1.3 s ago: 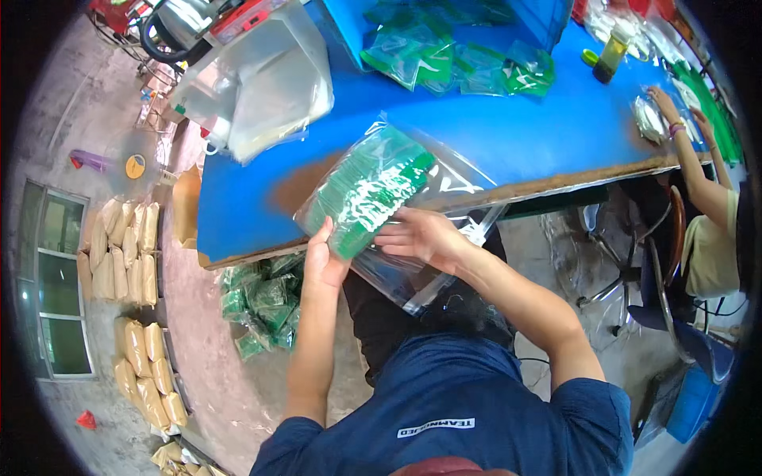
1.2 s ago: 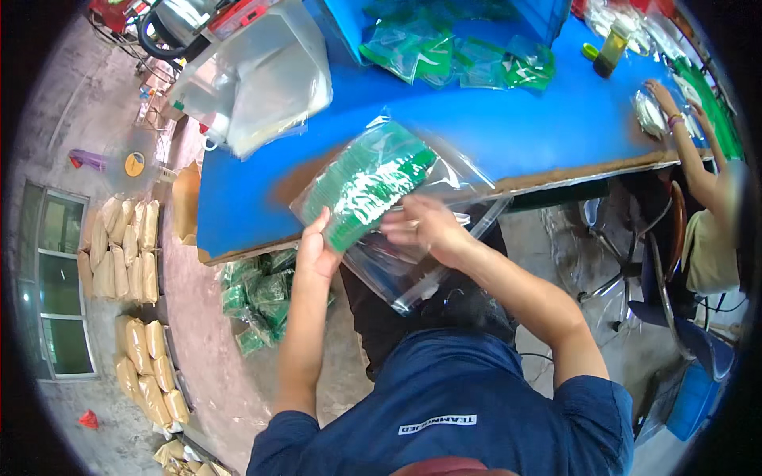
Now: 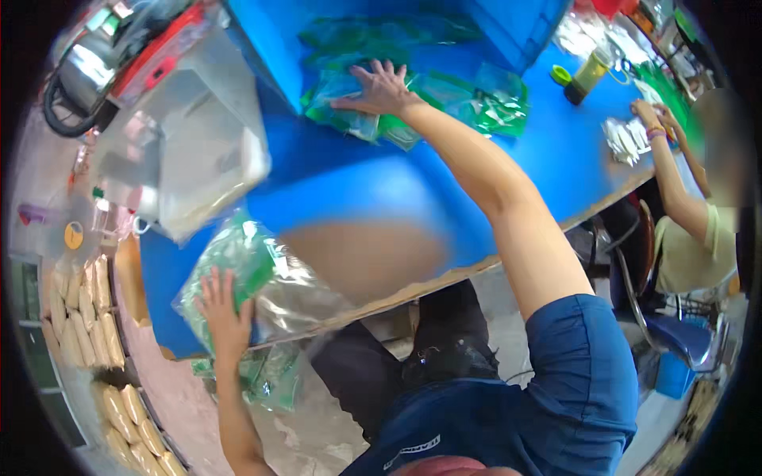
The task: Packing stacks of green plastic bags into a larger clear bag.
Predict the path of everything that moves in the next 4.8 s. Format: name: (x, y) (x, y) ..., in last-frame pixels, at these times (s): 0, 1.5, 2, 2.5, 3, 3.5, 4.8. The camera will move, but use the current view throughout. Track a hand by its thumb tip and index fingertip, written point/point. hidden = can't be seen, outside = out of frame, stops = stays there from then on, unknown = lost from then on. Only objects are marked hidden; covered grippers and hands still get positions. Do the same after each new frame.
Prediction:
large clear bag holding green packets: (252, 283) (234, 288) stops
stack of small green plastic bags: hidden (357, 298) (350, 310) (349, 319) (344, 306) (357, 303) (347, 316)
loose pile of green plastic bags: (375, 105) (411, 196) (413, 199) (410, 196) (412, 196) (409, 196) (420, 183)
left hand: (249, 297)/(230, 268) (372, 304)/(374, 292) (356, 311)/(367, 294) (369, 327)/(361, 315) (359, 328)/(342, 307) (371, 321)/(361, 300) (363, 348)/(350, 318)
right hand: (343, 102)/(364, 64) (396, 242)/(386, 223) (387, 272)/(389, 260) (391, 231)/(386, 212) (390, 205)/(396, 186) (381, 268)/(370, 243) (386, 200)/(395, 179)

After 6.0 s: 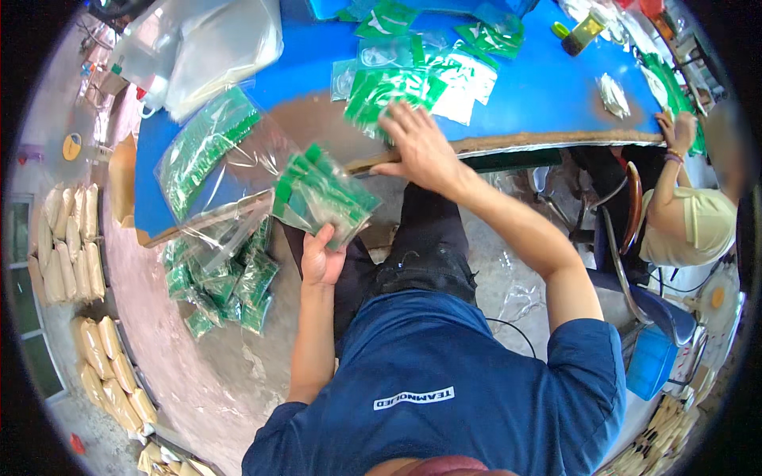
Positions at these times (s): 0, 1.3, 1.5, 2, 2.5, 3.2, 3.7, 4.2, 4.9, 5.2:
stack of small green plastic bags: (324, 196) (322, 201) (331, 203) (340, 201) (323, 192) (305, 204) (322, 193) (330, 190) (307, 194) (310, 194)
loose pile of green plastic bags: (407, 88) (407, 93) (402, 93) (405, 90) (402, 96) (390, 96) (389, 105) stops
left hand: (326, 227)/(327, 202) (326, 237)/(332, 209) (330, 237)/(340, 211) (339, 234)/(353, 204) (329, 223)/(324, 199) (314, 233)/(310, 206) (317, 230)/(319, 204) (337, 224)/(337, 200) (309, 222)/(310, 202) (313, 224)/(312, 200)
right hand: (381, 154)/(388, 116) (397, 164)/(402, 133) (397, 157)/(400, 134) (404, 154)/(410, 150) (450, 153)/(443, 129) (345, 153)/(348, 119) (379, 187)/(360, 148) (381, 213)/(352, 150) (384, 177)/(364, 134) (378, 162)/(365, 143)

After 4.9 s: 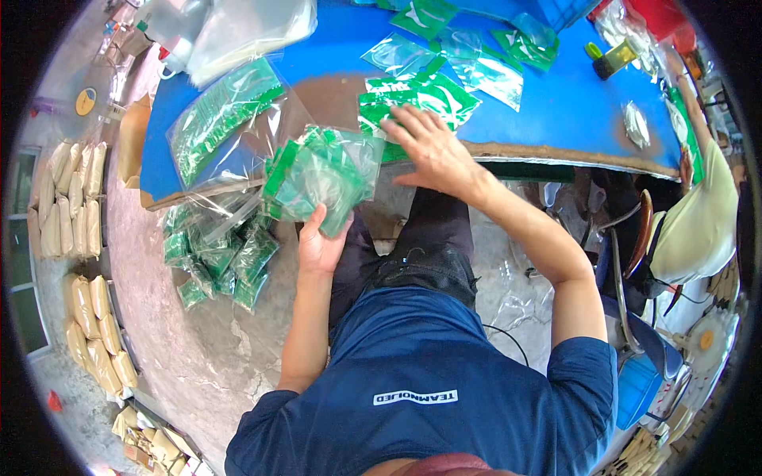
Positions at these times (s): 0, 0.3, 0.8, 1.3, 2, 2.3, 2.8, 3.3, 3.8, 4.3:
stack of small green plastic bags: (321, 176) (325, 177) (344, 178) (367, 190) (344, 182) (334, 180) (358, 167) (361, 171) (354, 172) (335, 183)
loose pile of green plastic bags: (419, 98) (417, 97) (417, 101) (432, 70) (432, 70) (466, 61) (491, 68) (445, 78) (409, 79) (383, 55)
left hand: (320, 204)/(324, 185) (324, 207)/(326, 182) (350, 223)/(348, 188) (372, 236)/(371, 192) (343, 211)/(352, 190) (332, 210)/(348, 185) (362, 206)/(362, 181) (365, 204)/(372, 180) (358, 208)/(366, 183) (340, 211)/(338, 187)
right hand: (402, 170)/(388, 123) (399, 154)/(389, 133) (436, 159)/(435, 106) (413, 166)/(410, 171) (405, 183)/(380, 159) (369, 75)/(384, 61) (470, 101)/(490, 83) (444, 123)/(446, 105) (420, 114)/(423, 97) (378, 120)/(383, 82)

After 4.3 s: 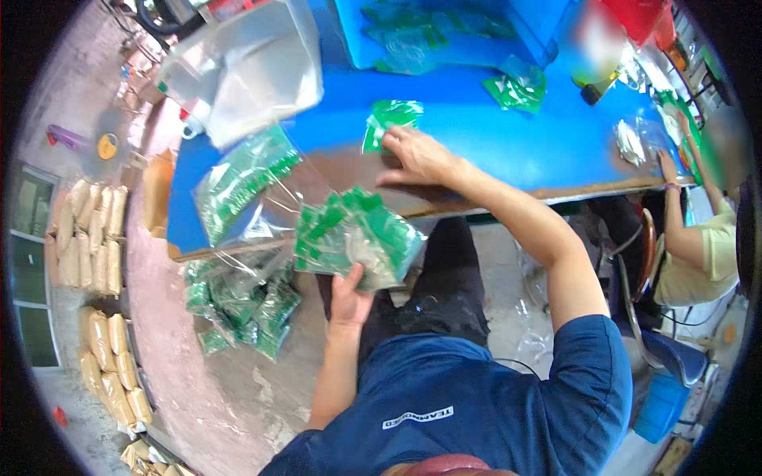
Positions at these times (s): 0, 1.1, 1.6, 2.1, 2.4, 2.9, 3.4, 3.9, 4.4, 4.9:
stack of small green plastic bags: (355, 238) (407, 173) (395, 130) (381, 146) (378, 140) (351, 218) (354, 230) (372, 235) (369, 226) (366, 236)
small bunch of green plastic bags: (516, 88) (516, 88) (516, 88) (516, 88) (524, 87) (465, 133) (476, 136) (476, 136) (479, 128) (413, 170)
left hand: (360, 263)/(357, 241) (398, 180)/(350, 122) (407, 172)/(364, 103) (398, 180)/(389, 147) (393, 169)/(377, 141) (337, 239)/(353, 221) (359, 254)/(358, 230) (382, 258)/(375, 233) (349, 261)/(366, 240) (344, 256)/(378, 221)
right hand: (391, 178)/(393, 141) (412, 183)/(422, 128) (404, 174)/(420, 121) (413, 178)/(408, 135) (494, 87)/(523, 79) (449, 161)/(431, 148) (404, 206)/(373, 177) (390, 197)/(361, 192) (436, 140)/(472, 113) (437, 180)/(421, 183)

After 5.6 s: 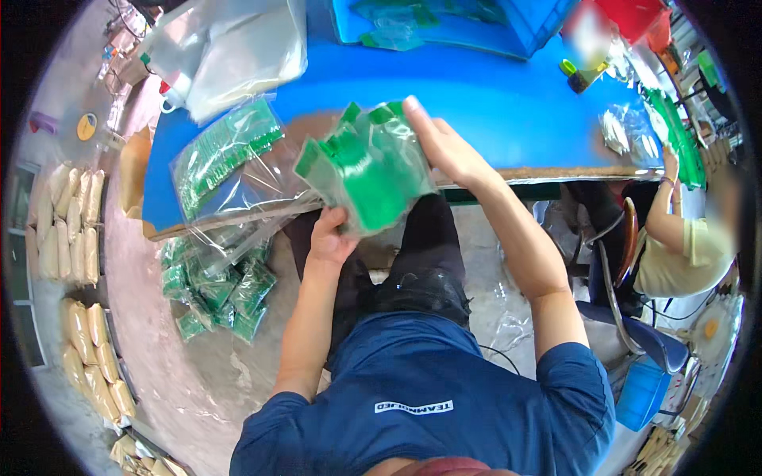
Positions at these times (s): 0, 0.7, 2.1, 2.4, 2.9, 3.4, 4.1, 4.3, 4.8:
large clear bag holding green packets: (236, 171) (236, 171) (236, 171) (236, 171) (236, 171) (242, 169) (270, 170) (280, 165) (271, 169)
stack of small green plastic bags: (363, 169) (356, 140) (359, 214) (371, 227) (394, 121) (394, 113) (356, 158) (339, 151) (317, 158)
left hand: (332, 213)/(355, 184) (374, 167)/(323, 103) (349, 212)/(346, 166) (341, 214)/(329, 174) (268, 222)/(244, 186) (242, 211)/(238, 204) (303, 154)/(300, 152) (323, 152)/(321, 147) (329, 150)/(327, 146)
right hand: (401, 120)/(405, 136) (370, 172)/(378, 112) (392, 194)/(349, 218) (381, 238)/(385, 177) (391, 158)/(432, 97) (392, 135)/(435, 82) (360, 160)/(360, 150) (338, 155)/(343, 140) (323, 151)/(324, 145)

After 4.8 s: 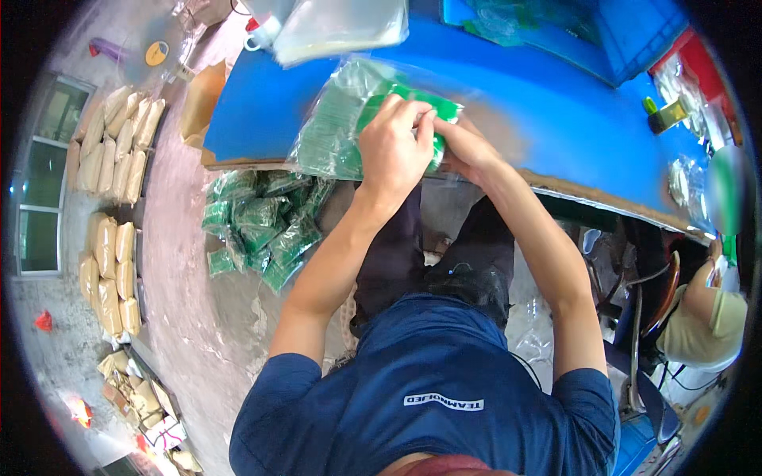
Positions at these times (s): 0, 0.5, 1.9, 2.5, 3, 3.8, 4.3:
large clear bag holding green packets: (363, 121) (387, 124) (402, 139) (409, 135) (372, 117) (347, 120) (347, 120)
stack of small green plastic bags: (407, 125) (379, 100) (389, 94) (410, 89) (382, 81) (375, 81) (375, 81)
heap of green plastic bags: (524, 21) (524, 21) (524, 21) (524, 21) (524, 21) (490, 16) (505, 72)
left hand: (431, 118)/(430, 114) (315, 83)/(307, 78) (365, 133)/(354, 80) (389, 111)/(384, 71) (367, 127)/(383, 96) (506, 47)/(472, 1) (508, 135)/(485, 78)
right hand: (420, 118)/(420, 114) (378, 94)/(402, 91) (434, 141)/(435, 133) (405, 183)/(391, 161) (541, 119)/(549, 95) (492, 4)/outside (525, 82)/(549, 65)

